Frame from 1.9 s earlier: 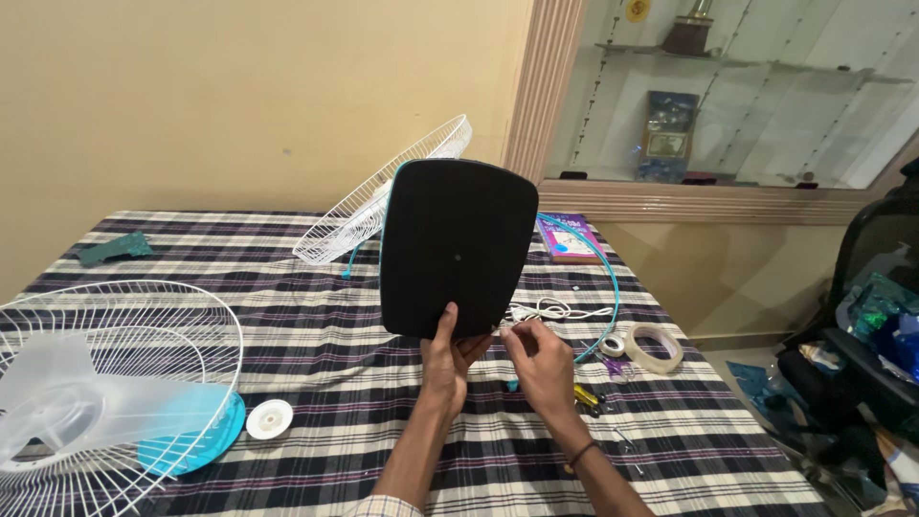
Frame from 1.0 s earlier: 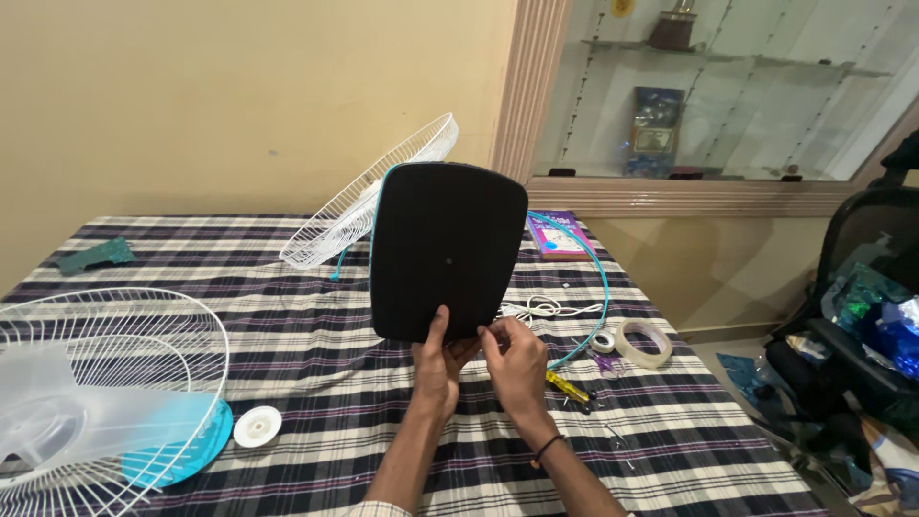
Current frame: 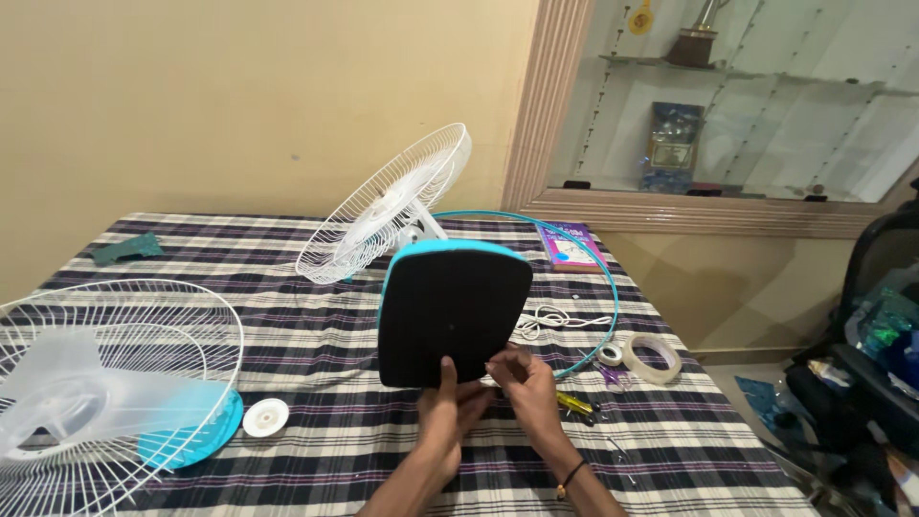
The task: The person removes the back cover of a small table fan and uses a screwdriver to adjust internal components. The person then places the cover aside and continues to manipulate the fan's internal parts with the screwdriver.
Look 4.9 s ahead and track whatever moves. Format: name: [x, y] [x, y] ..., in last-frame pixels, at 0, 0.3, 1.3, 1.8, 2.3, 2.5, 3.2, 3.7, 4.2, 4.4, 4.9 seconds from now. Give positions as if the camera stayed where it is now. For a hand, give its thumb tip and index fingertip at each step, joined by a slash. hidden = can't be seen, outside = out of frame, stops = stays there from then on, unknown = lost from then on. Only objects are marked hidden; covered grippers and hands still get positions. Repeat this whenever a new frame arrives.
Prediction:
teal and white table fan: [411, 237] [409, 247] [415, 256] stops
black fan base cover: [452, 319] [441, 331] [447, 340] stops
yellow-handled screwdriver: [572, 402] [572, 402] [572, 402] [572, 402] [572, 402] [570, 365] [562, 361] [547, 363] [557, 362] stops
left hand: [444, 358]/[475, 383] [439, 369]/[472, 383] [509, 383]/[511, 384] [540, 373]/[538, 356] [551, 398]/[547, 389] [551, 375]/[545, 365] [553, 375]/[549, 356] [512, 397]/[512, 367] [401, 359]/[374, 362] [397, 363]/[370, 355] [401, 363]/[381, 365]
right hand: [489, 366]/[490, 366] [486, 366]/[487, 367] [519, 385]/[518, 382] [584, 383]/[585, 377] [607, 396]/[608, 390] [594, 402]/[597, 399] [583, 403]/[586, 399] [544, 383]/[541, 369] [494, 361]/[507, 341] [499, 361]/[508, 351] [493, 365]/[511, 342]

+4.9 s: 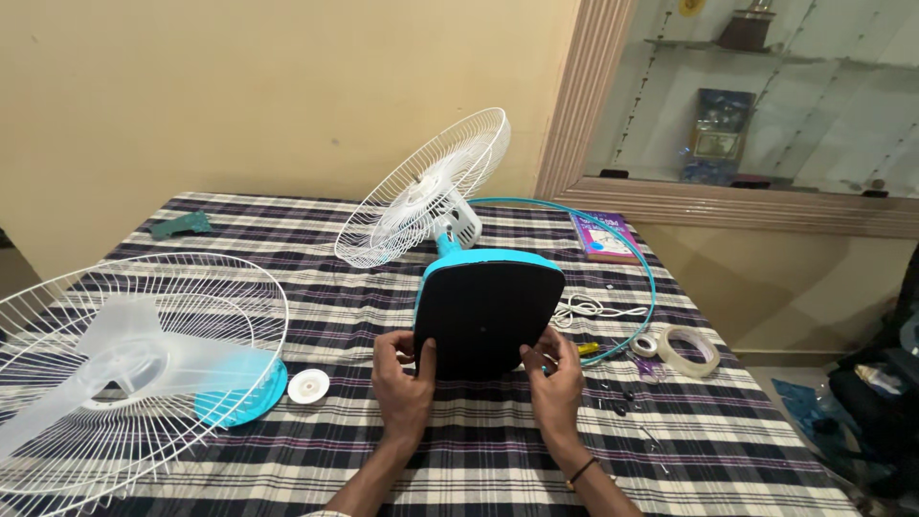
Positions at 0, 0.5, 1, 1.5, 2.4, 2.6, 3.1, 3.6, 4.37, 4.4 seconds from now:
black fan base cover: [485, 320] [484, 320] [481, 324] [482, 330] [513, 333] [519, 331] [509, 331] [510, 334] [563, 321] [561, 324]
left hand: [434, 339]/[415, 341] [454, 345]/[414, 345] [445, 343]/[411, 344] [459, 357]/[406, 346] [434, 349]/[421, 336] [444, 344]/[406, 317] [428, 337]/[430, 317] [433, 333]/[411, 306] [489, 362]/[481, 351] [484, 361]/[478, 350]
right hand: [522, 348]/[542, 327] [524, 346]/[536, 335] [520, 343]/[536, 340] [515, 346]/[536, 351] [555, 339]/[551, 331] [561, 337]/[557, 334] [552, 341]/[549, 334] [560, 338]/[552, 335] [637, 328]/[602, 324] [641, 327]/[601, 326]

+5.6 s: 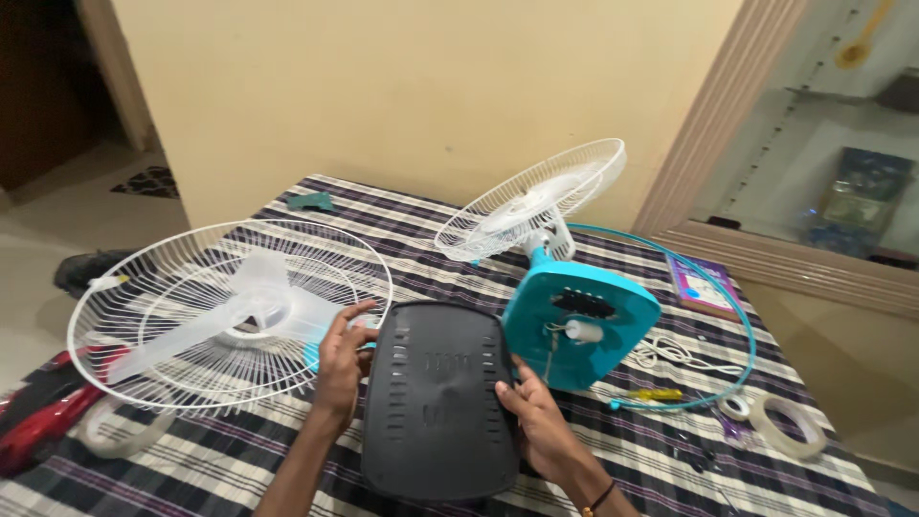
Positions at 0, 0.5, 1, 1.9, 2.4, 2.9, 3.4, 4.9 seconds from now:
black fan base cover: [439, 398] [418, 344] [357, 318] [322, 310] stops
left hand: [365, 325]/[373, 303] [365, 337]/[348, 302] [292, 332]/[256, 302] [291, 320]/[255, 304] [309, 298]/[284, 283] [479, 299]/[464, 267] [620, 361]/[624, 343] [642, 403]/[649, 391]
right hand: [500, 383]/[512, 359] [468, 335]/[471, 317] [417, 320]/[412, 307] [400, 326]/[396, 316] [410, 328]/[405, 320] [509, 347]/[498, 342] [642, 384]/[630, 376] [702, 400]/[693, 390]

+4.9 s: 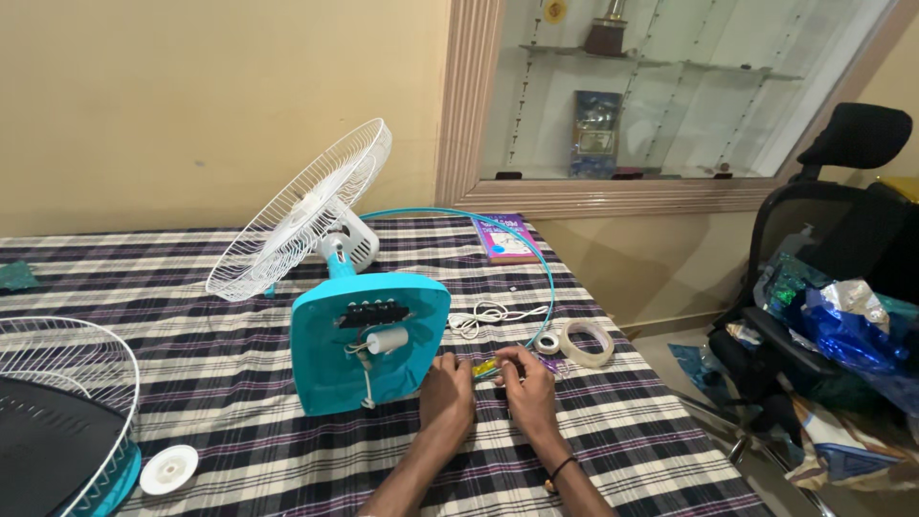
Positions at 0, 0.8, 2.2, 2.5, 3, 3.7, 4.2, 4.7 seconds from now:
yellow-handled screwdriver: [484, 368] [489, 353] [468, 360] [469, 358] [450, 371] [438, 356] stops
left hand: [462, 384]/[465, 369] [477, 365]/[473, 353] [412, 360]/[412, 346] [388, 341]/[391, 323] [401, 324]/[367, 281] [362, 326]/[296, 262] [353, 329]/[332, 301] [353, 330]/[332, 307]
right hand: [506, 361]/[497, 355] [509, 353]/[507, 340] [470, 369]/[472, 358] [465, 368]/[469, 358] [449, 379]/[454, 352] [442, 370]/[436, 344] [437, 370]/[435, 344] [433, 365]/[429, 337]

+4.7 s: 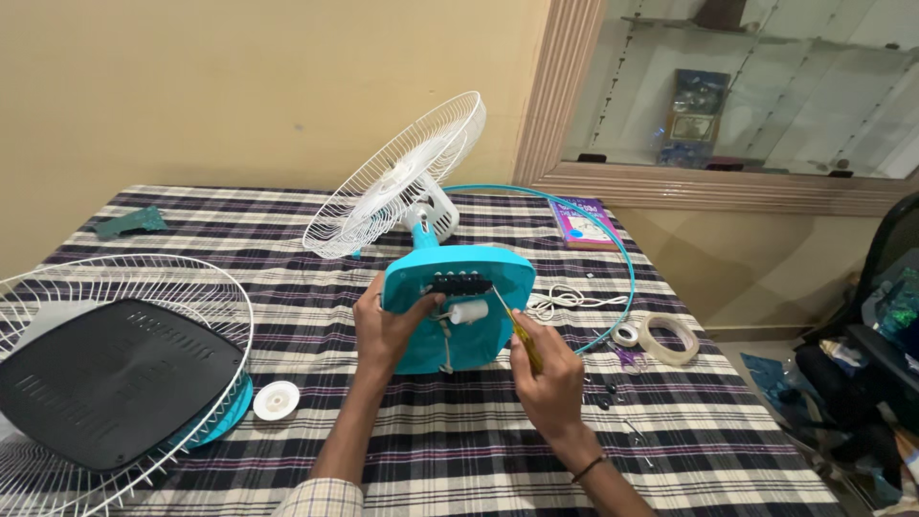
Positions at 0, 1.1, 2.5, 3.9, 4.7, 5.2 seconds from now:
left hand: [442, 296]/[423, 271] [440, 299]/[418, 279] [466, 300]/[473, 240] [447, 304]/[435, 273] [442, 301]/[428, 269] [442, 300]/[426, 269]
right hand: [516, 338]/[515, 311] [515, 345]/[514, 316] [505, 340]/[507, 318] [511, 338]/[511, 315] [524, 326]/[507, 320] [518, 330]/[497, 323]

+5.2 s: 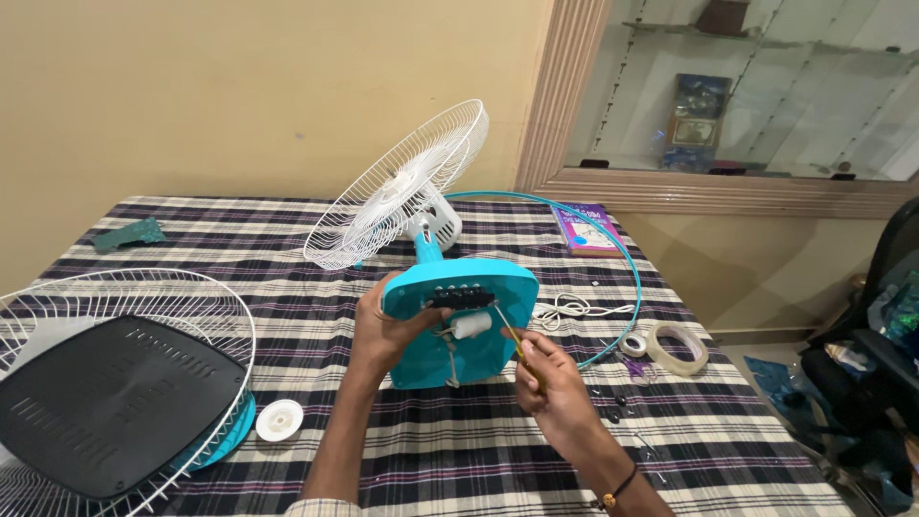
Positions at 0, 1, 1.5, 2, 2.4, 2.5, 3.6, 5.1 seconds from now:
yellow-handled screwdriver: [517, 342] [520, 330] [509, 321] [543, 316] [512, 341] [510, 341] [511, 344] [512, 332]
right hand: [525, 344]/[503, 336] [522, 339]/[519, 319] [519, 351]/[515, 321] [541, 326]/[533, 312] [516, 354]/[510, 327] [517, 356]/[507, 330] [517, 349]/[503, 325] [517, 343]/[511, 340]

